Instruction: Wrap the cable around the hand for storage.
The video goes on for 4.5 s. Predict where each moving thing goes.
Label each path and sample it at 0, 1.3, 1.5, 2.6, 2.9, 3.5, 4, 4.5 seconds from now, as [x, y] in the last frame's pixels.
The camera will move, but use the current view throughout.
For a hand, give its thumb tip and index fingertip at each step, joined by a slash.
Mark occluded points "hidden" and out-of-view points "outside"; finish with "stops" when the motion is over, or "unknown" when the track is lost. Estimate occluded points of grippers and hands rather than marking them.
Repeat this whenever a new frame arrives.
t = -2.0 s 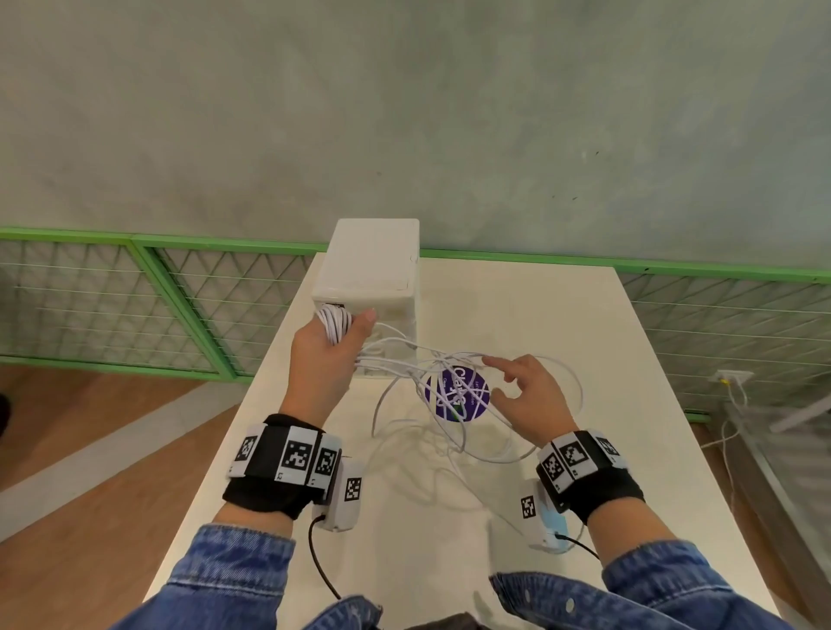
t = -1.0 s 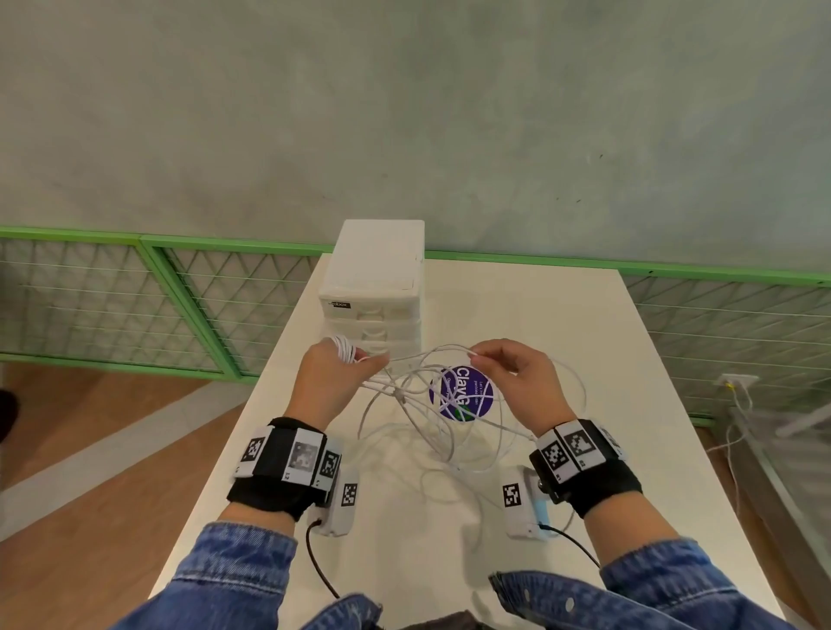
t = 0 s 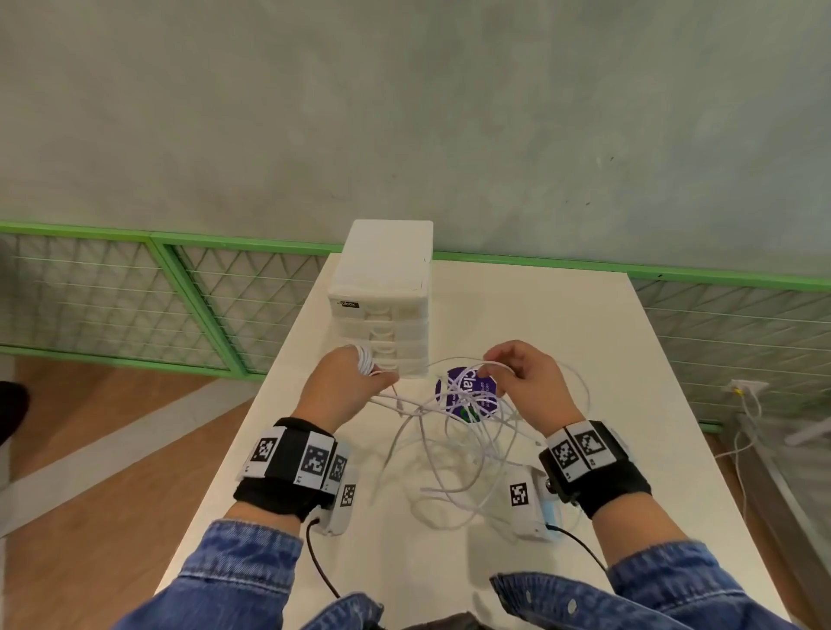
bundle of white charging cables: [435, 407] [427, 370] [432, 359] [461, 368] [473, 385] [459, 359] [430, 364] [406, 392]
left hand: [396, 371]/[364, 382] [390, 269]/[357, 306] [363, 252]/[329, 286] [461, 329]/[420, 350] [483, 396]/[446, 418] [450, 297]/[444, 324] [362, 247]/[397, 276] [360, 269]/[373, 288]
right hand: [487, 366]/[485, 361] [444, 399]/[445, 412] [495, 393]/[503, 403] [477, 370]/[474, 373] [495, 360]/[480, 365] [453, 369]/[440, 374] [439, 412]/[431, 413] [426, 423]/[405, 418]

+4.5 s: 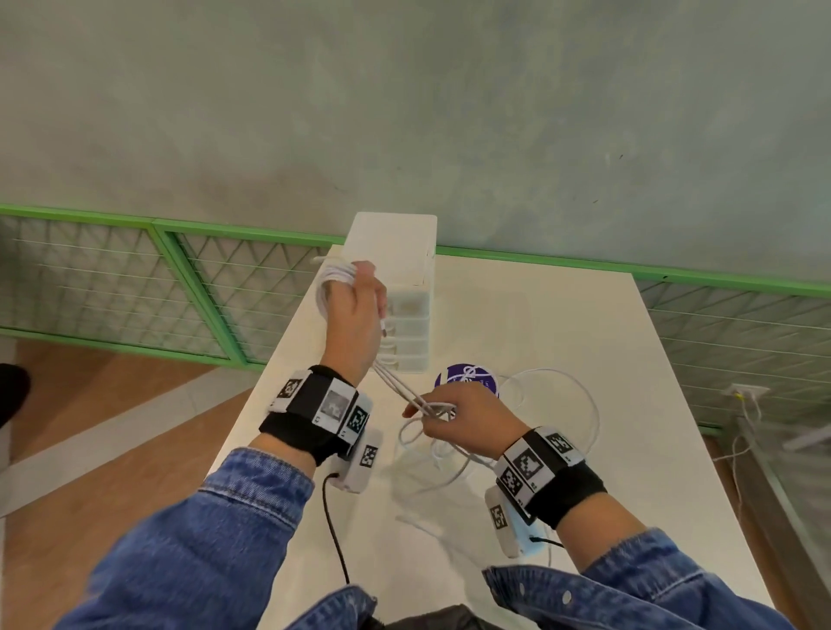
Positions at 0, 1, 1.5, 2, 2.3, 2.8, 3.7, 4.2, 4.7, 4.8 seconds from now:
bundle of white charging cables: [405, 390] [452, 385] [438, 366] [444, 378] [442, 374] [440, 375] [449, 376] [443, 362] [414, 363] [416, 362]
left hand: [361, 263]/[375, 283] [427, 339]/[404, 356] [388, 315]/[355, 339] [436, 322]/[419, 347] [417, 324]/[395, 351] [427, 321]/[429, 337] [454, 362]/[422, 373] [420, 363]/[403, 373] [369, 344]/[355, 354] [372, 349]/[356, 359]
right hand: [424, 421]/[403, 415] [507, 350]/[494, 368] [561, 354]/[548, 370] [479, 358]/[470, 339] [477, 359]/[467, 355] [460, 371]/[474, 407] [457, 363]/[454, 382] [463, 353]/[458, 359] [464, 359]/[451, 363] [468, 353]/[452, 353]

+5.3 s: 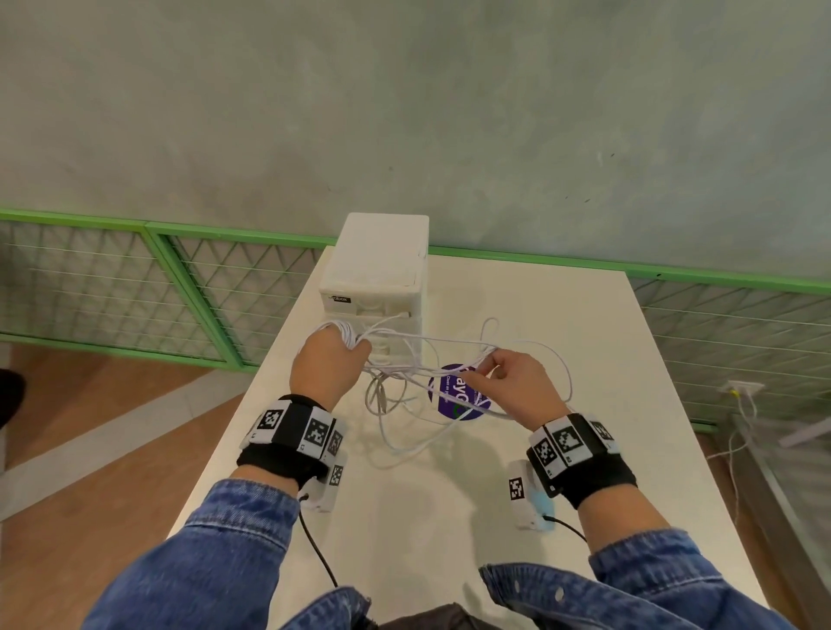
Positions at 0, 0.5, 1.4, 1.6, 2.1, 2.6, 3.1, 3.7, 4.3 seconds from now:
bundle of white charging cables: [403, 368] [412, 362] [417, 358] [424, 369] [413, 370] [420, 369] [415, 357] stops
left hand: [361, 339]/[342, 354] [376, 340]/[361, 356] [357, 346]/[337, 358] [384, 346]/[364, 355] [399, 351]/[395, 356] [390, 343]/[377, 352] [398, 333]/[393, 342] [409, 320]/[391, 346] [404, 343]/[392, 355]
right hand: [466, 372]/[478, 380] [470, 340]/[499, 336] [552, 357]/[536, 361] [532, 347]/[529, 330] [435, 398]/[445, 345] [504, 341]/[500, 341] [441, 391]/[448, 388] [430, 364]/[435, 357] [485, 361]/[449, 346]

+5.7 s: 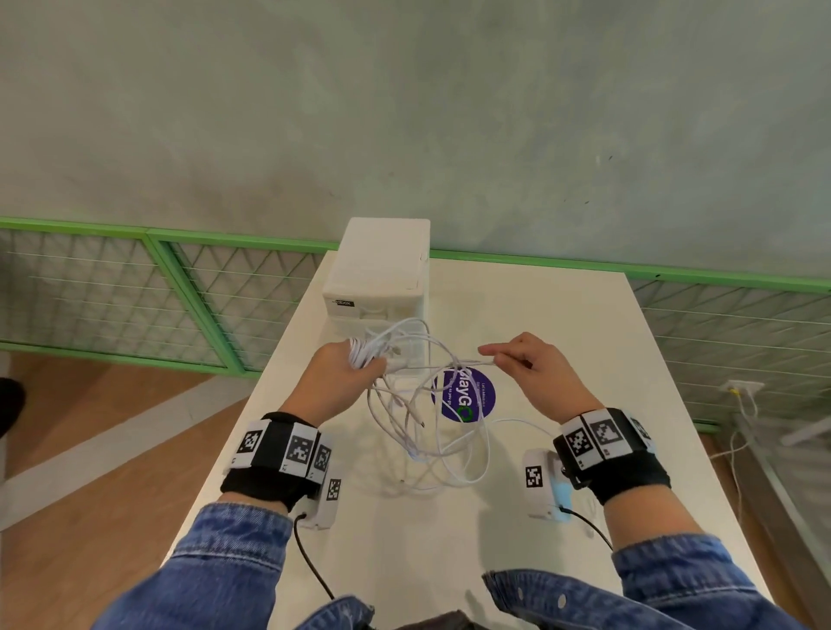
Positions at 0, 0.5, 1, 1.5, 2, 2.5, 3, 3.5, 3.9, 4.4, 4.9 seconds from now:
bundle of white charging cables: [409, 383] [396, 358] [405, 360] [408, 347] [411, 339] [414, 354] [351, 353] [378, 355] [343, 349] [358, 337] [389, 294]
left hand: [379, 358]/[357, 373] [322, 339]/[307, 351] [378, 330]/[372, 342] [382, 311]/[383, 322] [393, 301]/[383, 311] [391, 316]/[383, 329] [328, 314]/[298, 329] [370, 338]/[368, 339] [321, 315]/[308, 328] [339, 305]/[323, 329] [370, 277]/[347, 291]
right hand: [495, 352]/[478, 347] [574, 331]/[570, 330] [517, 355]/[507, 341] [463, 355]/[458, 355] [450, 343]/[448, 340] [437, 359]/[434, 351] [557, 345]/[555, 347] [529, 399]/[528, 387] [555, 373]/[557, 370] [554, 393]/[536, 385] [458, 336]/[459, 304]

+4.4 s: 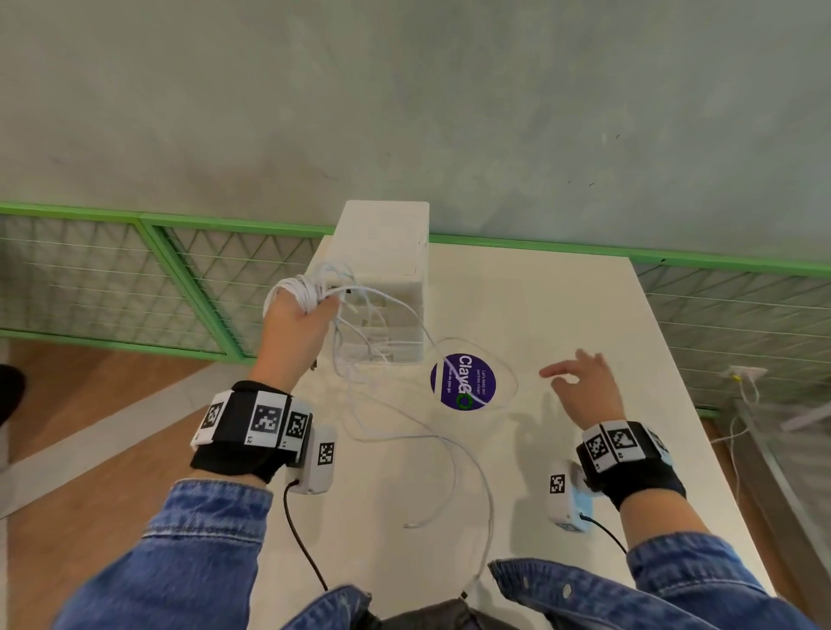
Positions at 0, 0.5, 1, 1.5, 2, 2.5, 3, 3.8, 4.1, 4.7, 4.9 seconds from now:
bundle of white charging cables: [353, 325] [384, 281] [369, 245] [395, 267] [389, 307] [390, 324] [381, 331] [398, 335] [396, 343] [401, 335] [400, 335]
left hand: [334, 292]/[317, 317] [364, 263]/[341, 278] [320, 216]/[320, 209] [364, 251]/[363, 242] [335, 277]/[309, 280] [328, 302]/[308, 313] [306, 320]/[280, 332] [392, 302]/[368, 330] [385, 299]/[361, 327] [375, 295]/[350, 317] [374, 294]/[350, 322]
right hand: [555, 381]/[537, 374] [458, 323]/[459, 290] [409, 338]/[448, 368] [401, 319]/[384, 313] [542, 363]/[528, 364] [566, 329]/[554, 334] [563, 332]/[562, 335] [465, 326]/[445, 328] [451, 355]/[439, 368] [473, 353]/[476, 347] [469, 353]/[476, 355]

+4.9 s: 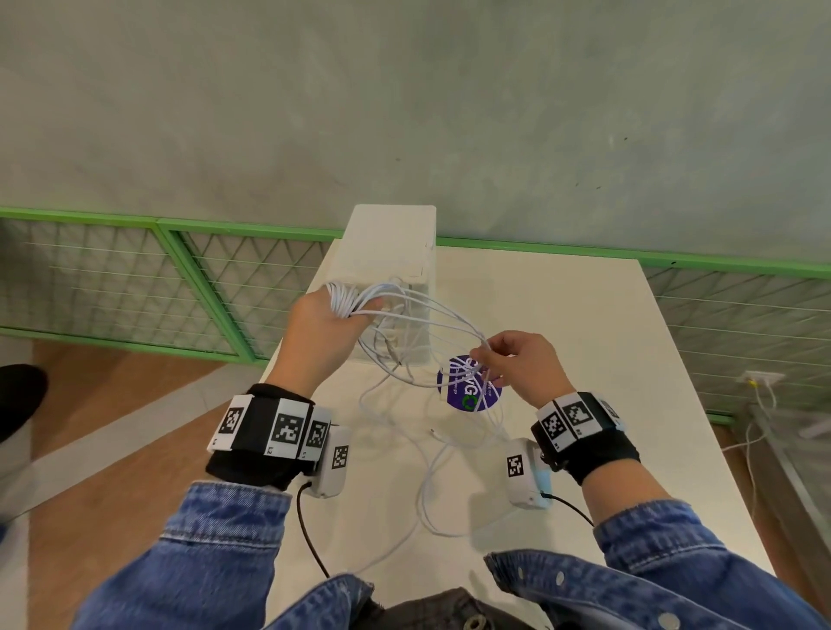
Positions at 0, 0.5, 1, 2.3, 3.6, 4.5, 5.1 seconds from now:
bundle of white charging cables: [405, 335] [399, 330] [405, 328] [381, 342] [412, 345] [386, 353] [405, 359]
left hand: [379, 295]/[356, 321] [370, 292]/[338, 320] [380, 304]/[340, 336] [337, 313]/[297, 337] [415, 311]/[379, 334] [325, 316]/[293, 344] [413, 309]/[381, 333]
right hand: [474, 354]/[480, 356] [481, 338]/[477, 359] [482, 326]/[472, 311] [470, 376]/[474, 370] [472, 345]/[456, 363] [533, 337]/[592, 343] [437, 405]/[436, 364]

